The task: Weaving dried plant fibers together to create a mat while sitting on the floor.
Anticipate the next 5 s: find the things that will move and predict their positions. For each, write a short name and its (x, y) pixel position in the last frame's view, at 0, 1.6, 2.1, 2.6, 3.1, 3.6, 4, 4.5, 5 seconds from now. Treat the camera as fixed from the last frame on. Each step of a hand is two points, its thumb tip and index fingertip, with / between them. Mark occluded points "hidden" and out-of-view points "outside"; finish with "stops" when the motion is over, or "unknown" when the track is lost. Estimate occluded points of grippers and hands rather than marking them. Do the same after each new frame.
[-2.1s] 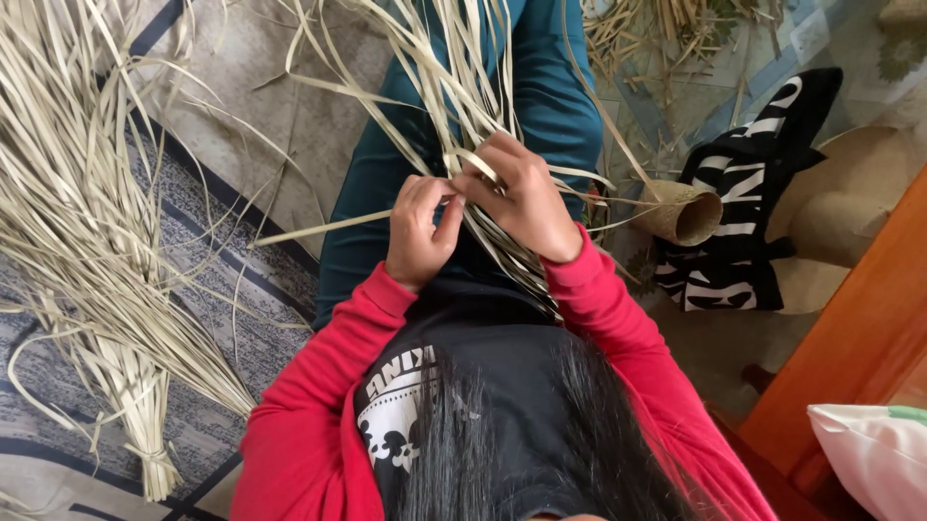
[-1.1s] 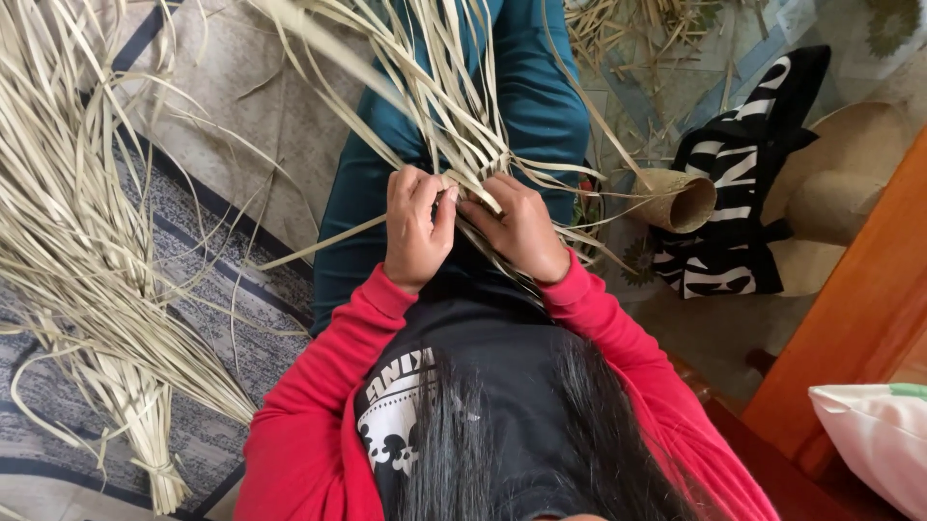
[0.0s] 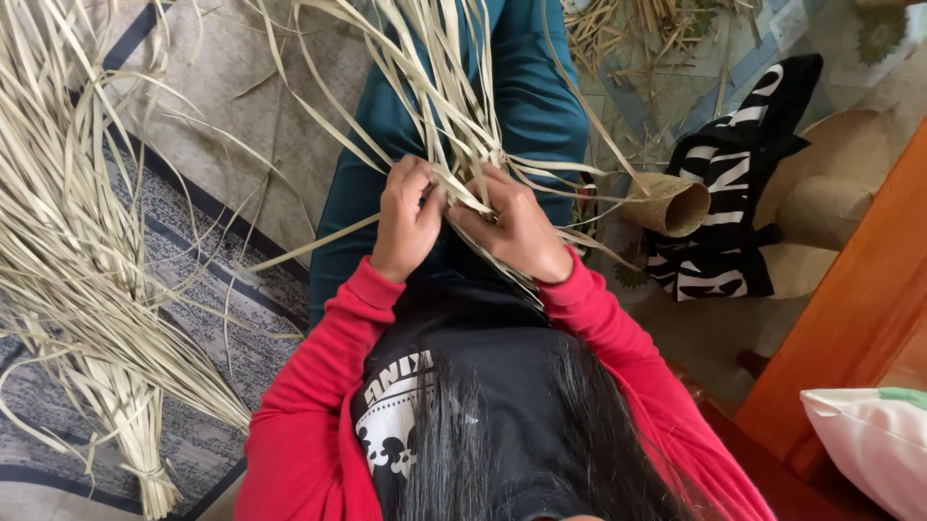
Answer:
partly woven mat of dried fiber strips: (472, 177) (523, 186) (528, 182) (530, 198) (529, 188) (522, 196) (506, 193) (502, 208) (524, 216)
left hand: (448, 183)/(439, 190) (483, 199)/(482, 192) (500, 174)/(497, 172) (452, 97)/(448, 103) (444, 191)/(440, 184) (447, 190)/(446, 194) (445, 197)/(440, 195) (457, 216)/(452, 218) (567, 154)/(588, 158)
right hand: (450, 211)/(467, 212) (515, 192)/(503, 202) unknown

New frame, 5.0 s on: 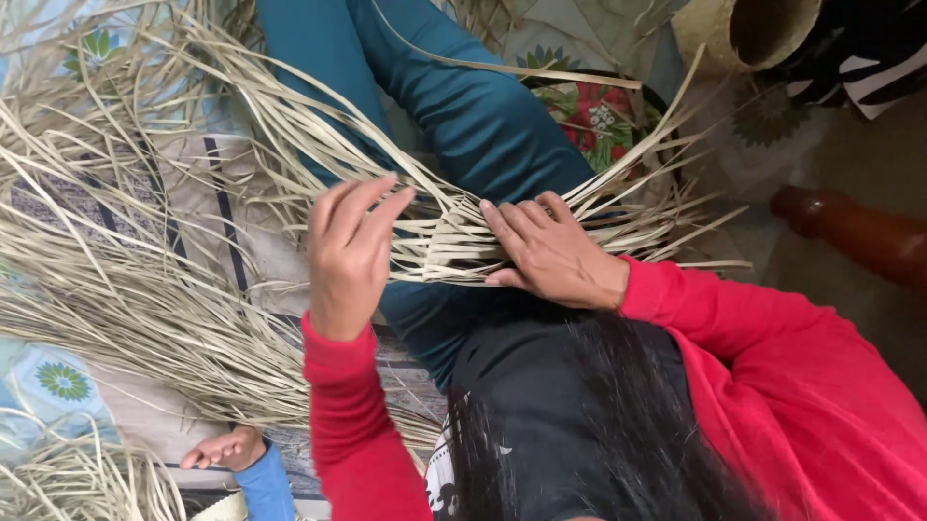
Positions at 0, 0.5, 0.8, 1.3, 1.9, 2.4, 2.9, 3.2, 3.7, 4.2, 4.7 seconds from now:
partly woven mat of dried fiber strips: (453, 240) (444, 242) (444, 250) (457, 241) (414, 248) (409, 250) (396, 248) (401, 230) (406, 221) (389, 229) (387, 228)
left hand: (395, 204)/(413, 190) (329, 209)/(331, 212) (345, 245)/(342, 229) (425, 226)/(393, 241) (473, 246)/(442, 212) (477, 252)/(454, 217) (318, 282)/(298, 262) (306, 141)/(218, 120) (260, 211)/(221, 206) (368, 252)/(368, 251) (365, 256)/(364, 257)
right hand: (487, 283)/(486, 201) (494, 283)/(482, 206) (493, 314)/(478, 216) (502, 296)/(485, 220) (657, 435)/(582, 348) (663, 445)/(627, 427) (473, 261)/(438, 170) (477, 301)/(455, 189) (483, 259)/(456, 183) (469, 279)/(431, 190) (455, 180)/(433, 150)

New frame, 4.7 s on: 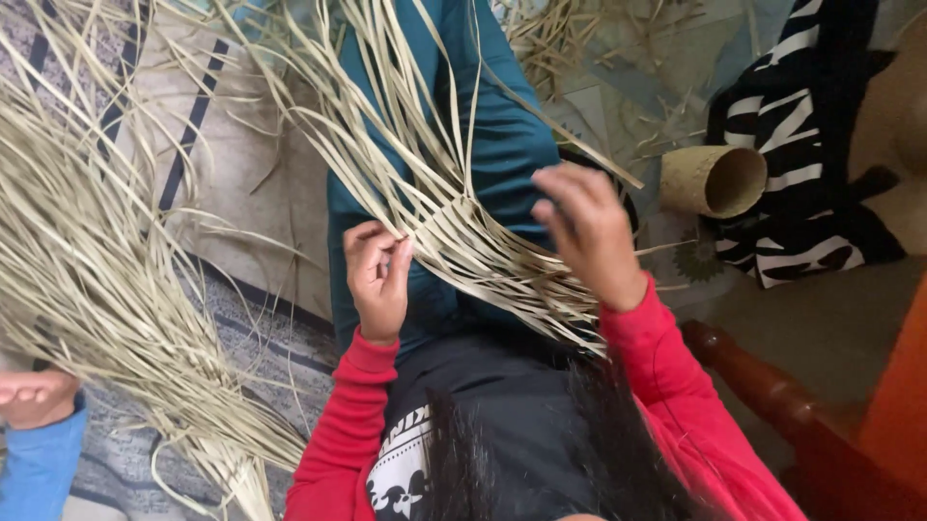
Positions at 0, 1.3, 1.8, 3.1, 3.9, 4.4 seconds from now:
partly woven mat of dried fiber strips: (442, 224) (460, 217) stops
single long dried fiber strip: hidden (453, 190) (583, 208) (530, 224) (512, 199) (501, 189)
left hand: (407, 241)/(401, 242) (459, 185)/(480, 164) (497, 211)/(514, 202) (464, 279)/(468, 273) (383, 335)/(389, 346) (329, 321)/(335, 322)
right hand: (534, 208)/(530, 176) (508, 210)/(527, 148) (474, 241)/(466, 240) (554, 155)/(549, 173) (656, 44)/(640, 63) (655, 38)/(641, 61)

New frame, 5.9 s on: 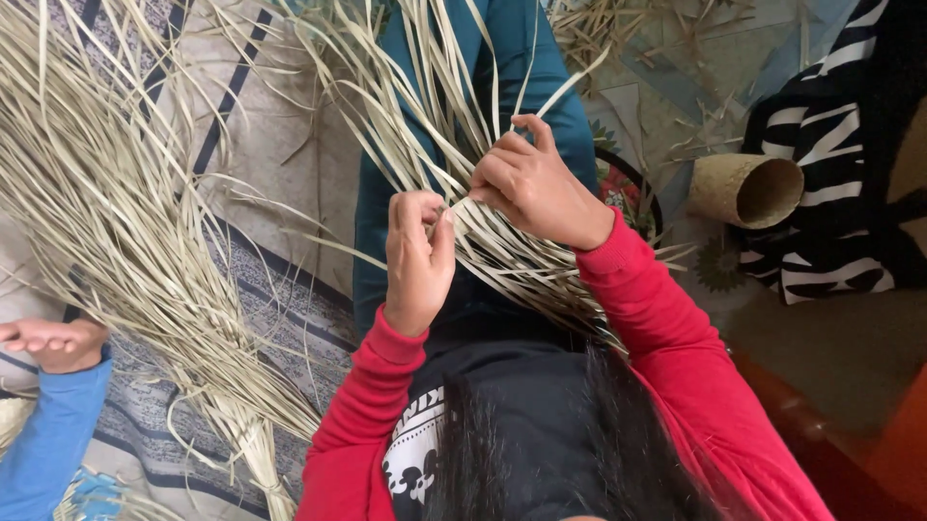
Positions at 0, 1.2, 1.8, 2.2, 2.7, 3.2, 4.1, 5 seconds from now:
left hand: (445, 210)/(444, 208) (459, 204)/(453, 216) (473, 216)/(470, 220) (476, 207)/(480, 213) (468, 206)/(469, 211) (479, 212)/(476, 211) (470, 202)/(464, 222) (467, 199)/(464, 203)
right hand: (467, 191)/(490, 184) (469, 194)/(481, 185) (470, 225)/(486, 227) (488, 225)/(500, 239) (499, 215)/(497, 218) (482, 223)/(493, 229) (467, 212)/(482, 207) (481, 218)/(486, 216)

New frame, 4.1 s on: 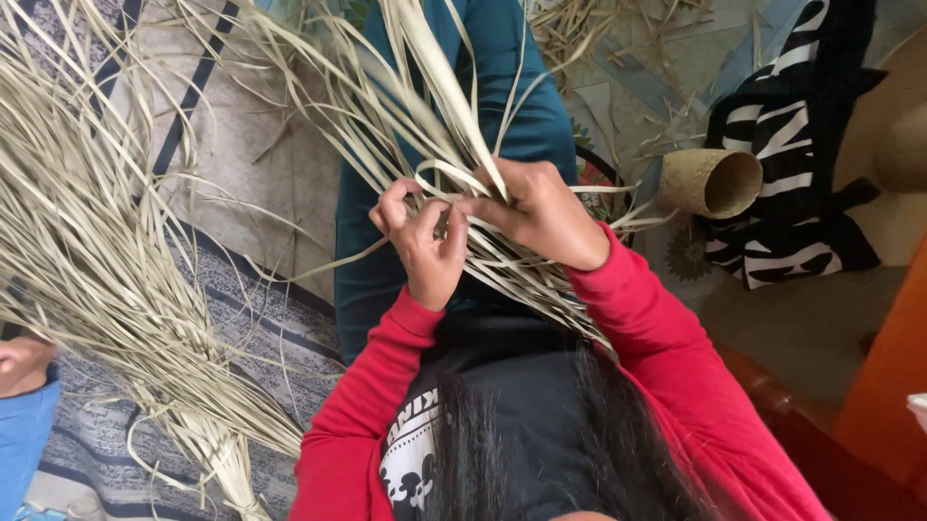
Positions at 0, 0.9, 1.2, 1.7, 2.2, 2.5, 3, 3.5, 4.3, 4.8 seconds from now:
left hand: (460, 198)/(454, 219) (457, 196)/(453, 199) (470, 204)/(457, 207) (468, 201)/(460, 213) (458, 198)/(439, 180) (463, 181)/(448, 196) (472, 186)/(462, 195) (475, 192)/(470, 206) (461, 197)/(465, 179) (462, 187)/(461, 188)
right hand: (460, 208)/(477, 202) (472, 214)/(477, 212) (471, 201)/(465, 219) (452, 188)/(471, 195) (473, 215)/(484, 223) (488, 225)/(493, 225) (480, 200)/(483, 198) (483, 198)/(475, 195) (487, 219)/(488, 221) (555, 239)/(542, 218)

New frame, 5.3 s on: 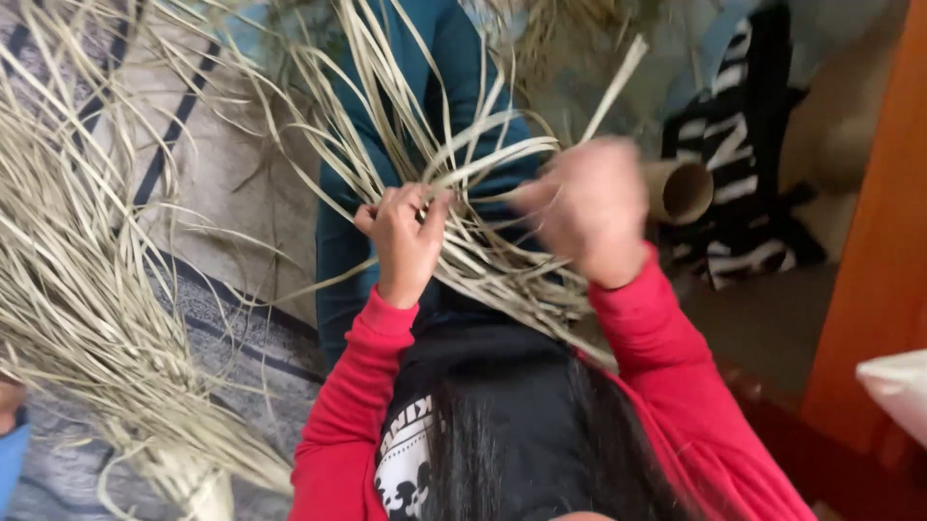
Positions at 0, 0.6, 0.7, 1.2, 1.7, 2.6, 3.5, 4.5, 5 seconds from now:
partly woven mat of dried fiber strips: (446, 210) (446, 228) (445, 229) (437, 234) (441, 232) (409, 235) (409, 242) (433, 241) (426, 239)
left hand: (449, 196)/(442, 207) (353, 151)/(354, 143) (246, 97)/(240, 101) (453, 183)/(465, 183) (454, 211)/(438, 207) (419, 249)/(400, 251) (399, 247)/(394, 254) (408, 260)/(415, 255) (408, 248)/(410, 253)
right hand: (516, 180)/(549, 165) (474, 248)/(480, 245) (477, 246)/(483, 246) (467, 246)/(472, 239) (469, 240)/(472, 236) (406, 241)/(401, 233) (416, 232)/(410, 237) (416, 292)/(414, 285) (433, 261)/(428, 250)

